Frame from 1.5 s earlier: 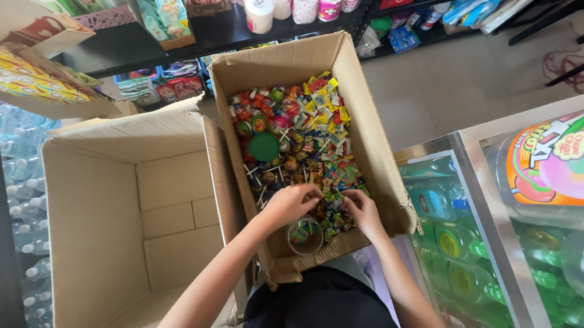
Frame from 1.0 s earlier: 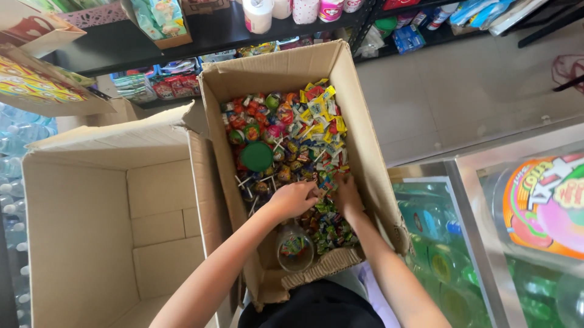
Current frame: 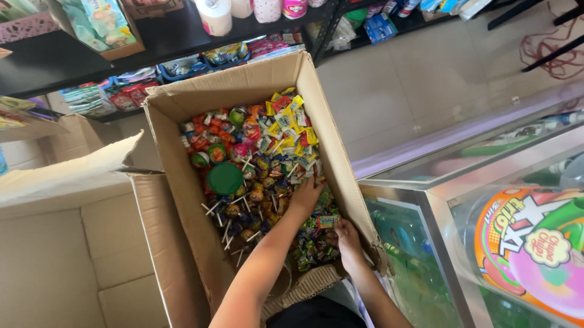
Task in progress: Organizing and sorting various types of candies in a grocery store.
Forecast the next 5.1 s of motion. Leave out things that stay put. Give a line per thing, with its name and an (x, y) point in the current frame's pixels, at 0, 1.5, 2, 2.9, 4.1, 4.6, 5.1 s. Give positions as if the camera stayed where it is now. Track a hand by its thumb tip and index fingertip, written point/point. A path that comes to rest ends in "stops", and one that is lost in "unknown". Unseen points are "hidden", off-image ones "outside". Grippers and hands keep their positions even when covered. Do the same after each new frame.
green V-Fresh gum packet: hidden hidden hidden (328, 217) (320, 233) (293, 268) hidden
left hand: (309, 199)/(322, 185) (270, 246)/(273, 238) (281, 244)/(281, 235) (305, 195)/(313, 180) (273, 277)/(280, 268) (281, 259)/(281, 250) (288, 240)/(286, 232)
right hand: (336, 223)/(333, 222) (310, 260)/(309, 250) (321, 210)/(326, 198) (336, 225)/(332, 216) (329, 235)/(326, 229) (306, 263)/(305, 253) (318, 224)/(318, 214)

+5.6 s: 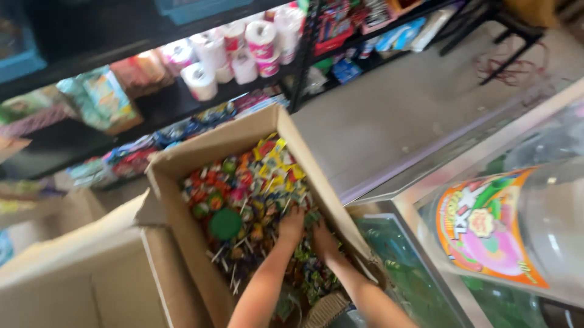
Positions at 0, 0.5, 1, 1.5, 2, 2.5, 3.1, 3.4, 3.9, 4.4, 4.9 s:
green V-Fresh gum packet: hidden (331, 250) outside outside outside hidden hidden hidden hidden hidden hidden
left hand: (304, 232)/(301, 212) (299, 215)/(300, 208) outside/(406, 318) outside outside unknown
right hand: (312, 239)/(314, 225) (336, 254)/(338, 249) outside outside unknown

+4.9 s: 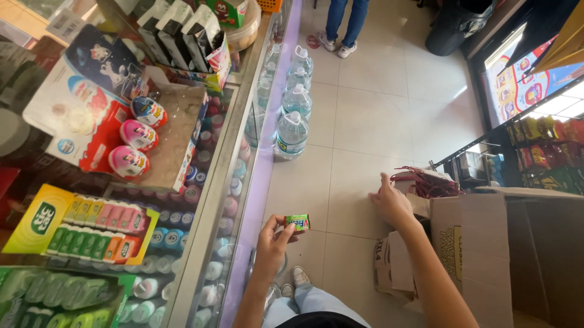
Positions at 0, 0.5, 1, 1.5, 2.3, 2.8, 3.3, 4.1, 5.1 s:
green V-Fresh gum packet: (341, 210) (347, 202) (324, 179) (243, 216) outside hidden hidden hidden hidden
green V-Fresh gum packet: (297, 222) (311, 220) (266, 218) (198, 264) outside hidden hidden hidden hidden
left hand: (291, 224)/(291, 226) (306, 223)/(303, 221) (261, 221)/(258, 222) (188, 268)/(184, 266) outside unknown
right hand: (373, 189)/(382, 172) (331, 210)/(333, 214) (322, 163)/(319, 169) (246, 205)/(241, 204) outside unknown

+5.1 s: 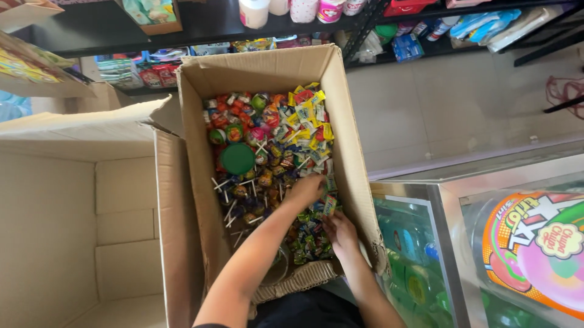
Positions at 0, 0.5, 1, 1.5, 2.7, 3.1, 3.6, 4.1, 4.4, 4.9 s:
green V-Fresh gum packet: (329, 206) (335, 216) (326, 203) (311, 211) hidden hidden hidden hidden hidden hidden
green V-Fresh gum packet: hidden hidden (316, 174) (273, 218) hidden hidden hidden hidden hidden hidden
green V-Fresh gum packet: hidden hidden hidden hidden hidden hidden hidden (323, 205) (332, 203) (343, 220)
left hand: (322, 188)/(324, 182) (324, 178)/(330, 172) (312, 181)/(309, 176) (263, 228)/(266, 217) (245, 284)/(251, 270) (274, 255)/(279, 243) (288, 218)/(292, 210) (308, 219)/(302, 208) (306, 212)/(302, 200) (317, 190)/(324, 182)
right hand: (332, 215)/(330, 209) (339, 224)/(339, 220) (335, 213)/(332, 205) (324, 217)/(320, 211) (292, 251)/(290, 239) (330, 193)/(328, 182) (327, 192)/(327, 184) (334, 204)/(334, 201) (345, 206)/(343, 203) (348, 231)/(343, 227)

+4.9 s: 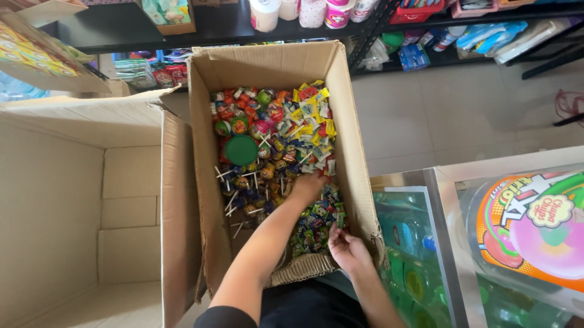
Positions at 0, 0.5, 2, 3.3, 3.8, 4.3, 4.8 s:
green V-Fresh gum packet: (339, 220) (338, 219) (304, 219) (292, 225) hidden hidden hidden
left hand: (315, 189)/(322, 181) (326, 183)/(334, 178) (262, 237)/(269, 233) (254, 262)/(251, 251) (244, 256)/(243, 236) (255, 256)/(255, 240) (256, 257)/(256, 242)
right hand: (344, 231)/(338, 226) (342, 231)/(338, 229) (323, 222)/(319, 215) (305, 235)/(304, 228) (271, 262)/(263, 259) (273, 259)/(274, 249) (278, 259)/(278, 253)

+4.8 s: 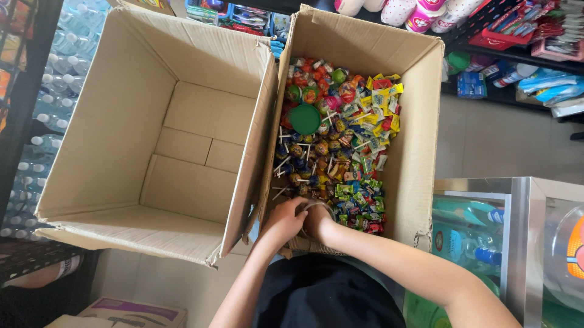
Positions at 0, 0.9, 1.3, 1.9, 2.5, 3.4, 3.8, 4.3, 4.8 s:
bunch of green gum packets: hidden hidden hidden hidden hidden hidden (330, 202) (295, 198) (284, 202)
left hand: (305, 213)/(307, 201) (307, 213)/(309, 199) (307, 212)/(308, 198) (306, 212)/(308, 199) (308, 208)/(310, 196) (312, 205)/(310, 194) (306, 197)/(312, 189) (299, 192)/(304, 180) (273, 188)/(284, 179)
right hand: (310, 228)/(311, 222) (305, 225)/(304, 221) (304, 221)/(305, 216) (301, 224)/(303, 220) (304, 227)/(303, 224) (329, 225)/(319, 212) (329, 216)/(328, 196) (316, 204)/(321, 176) (324, 214)/(317, 207)

